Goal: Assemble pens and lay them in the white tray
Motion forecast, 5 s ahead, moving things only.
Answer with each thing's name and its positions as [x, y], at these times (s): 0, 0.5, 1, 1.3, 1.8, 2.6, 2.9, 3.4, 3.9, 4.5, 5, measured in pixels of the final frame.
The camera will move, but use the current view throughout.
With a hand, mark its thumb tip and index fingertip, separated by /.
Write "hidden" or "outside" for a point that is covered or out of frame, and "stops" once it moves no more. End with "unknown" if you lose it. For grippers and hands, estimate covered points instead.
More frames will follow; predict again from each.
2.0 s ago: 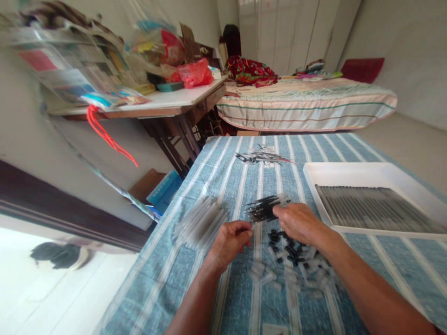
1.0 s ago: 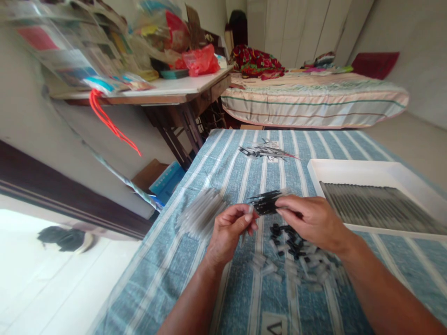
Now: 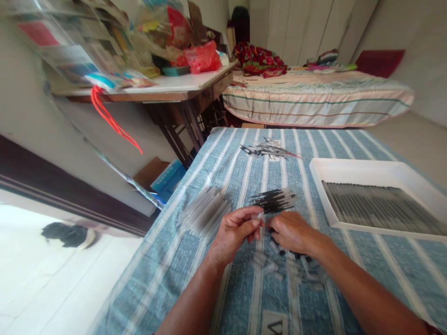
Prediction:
translucent grey pen barrel: [257, 223] [259, 226] [261, 228] [262, 229] [265, 229] [267, 225] [268, 227] [267, 226] [266, 226] [265, 223] [264, 222]
small black pen plug: [270, 229] [271, 218] [271, 218] [271, 218] [271, 222] hidden hidden hidden hidden hidden hidden
left hand: [261, 222]/[263, 211] [263, 224]/[265, 214] [267, 228]/[271, 219] [269, 230]/[273, 222] [270, 233]/[272, 227] [268, 233]/[270, 230] [268, 234]/[270, 230] [269, 233]/[270, 230] [269, 233]/[269, 230] [267, 234]/[268, 227] [265, 232]/[266, 235]
right hand: [275, 231]/[274, 235] [275, 220]/[271, 224] [274, 222]/[273, 220] [275, 223]/[273, 220] [275, 225]/[272, 225] [270, 228]/[269, 222] [270, 222]/[277, 232] [268, 225]/[275, 229] [266, 224]/[277, 233] [266, 220]/[279, 233] [268, 219]/[280, 230]

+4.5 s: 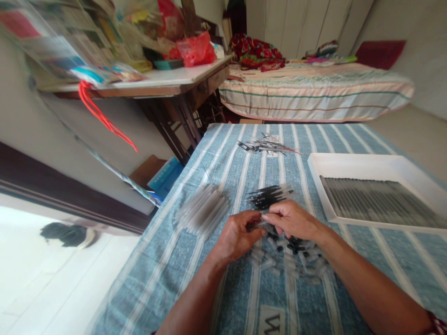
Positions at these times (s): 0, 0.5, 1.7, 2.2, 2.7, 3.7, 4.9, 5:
translucent grey pen barrel: [262, 220] [261, 218] [232, 213] stops
left hand: [264, 231]/[265, 223] [262, 228]/[263, 232] [234, 200]/[230, 205] [236, 199]/[233, 200] [236, 200]/[233, 201] stops
right hand: [263, 216]/[276, 229] [265, 216]/[277, 227] [276, 232]/[277, 233] [280, 232]/[280, 234] [279, 236]/[278, 237] [274, 238]/[273, 238] [274, 249]/[279, 244] [275, 248]/[279, 246]

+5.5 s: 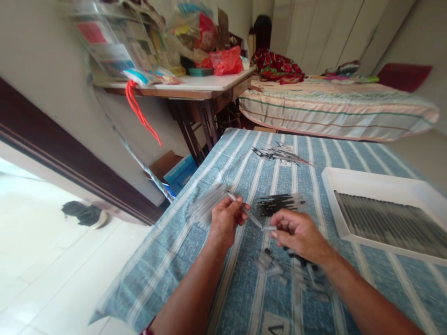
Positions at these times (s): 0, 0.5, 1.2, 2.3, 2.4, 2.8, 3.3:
translucent grey pen barrel: [245, 210] [248, 210] [253, 211] [349, 198] [347, 200] [345, 208] [343, 208]
translucent grey pen cap: [270, 228] [267, 223] [266, 217] hidden hidden hidden hidden
left hand: [244, 198]/[243, 201] [244, 199]/[242, 200] [248, 201]/[245, 203] [268, 243]/[273, 245] [267, 244]/[270, 248] [269, 242]/[269, 252] [271, 236]/[271, 245]
right hand: [272, 235]/[273, 231] [268, 229]/[271, 228] [272, 223]/[272, 227] [354, 204]/[352, 211] [352, 207]/[350, 213] [349, 210]/[349, 218] [349, 209]/[357, 224]

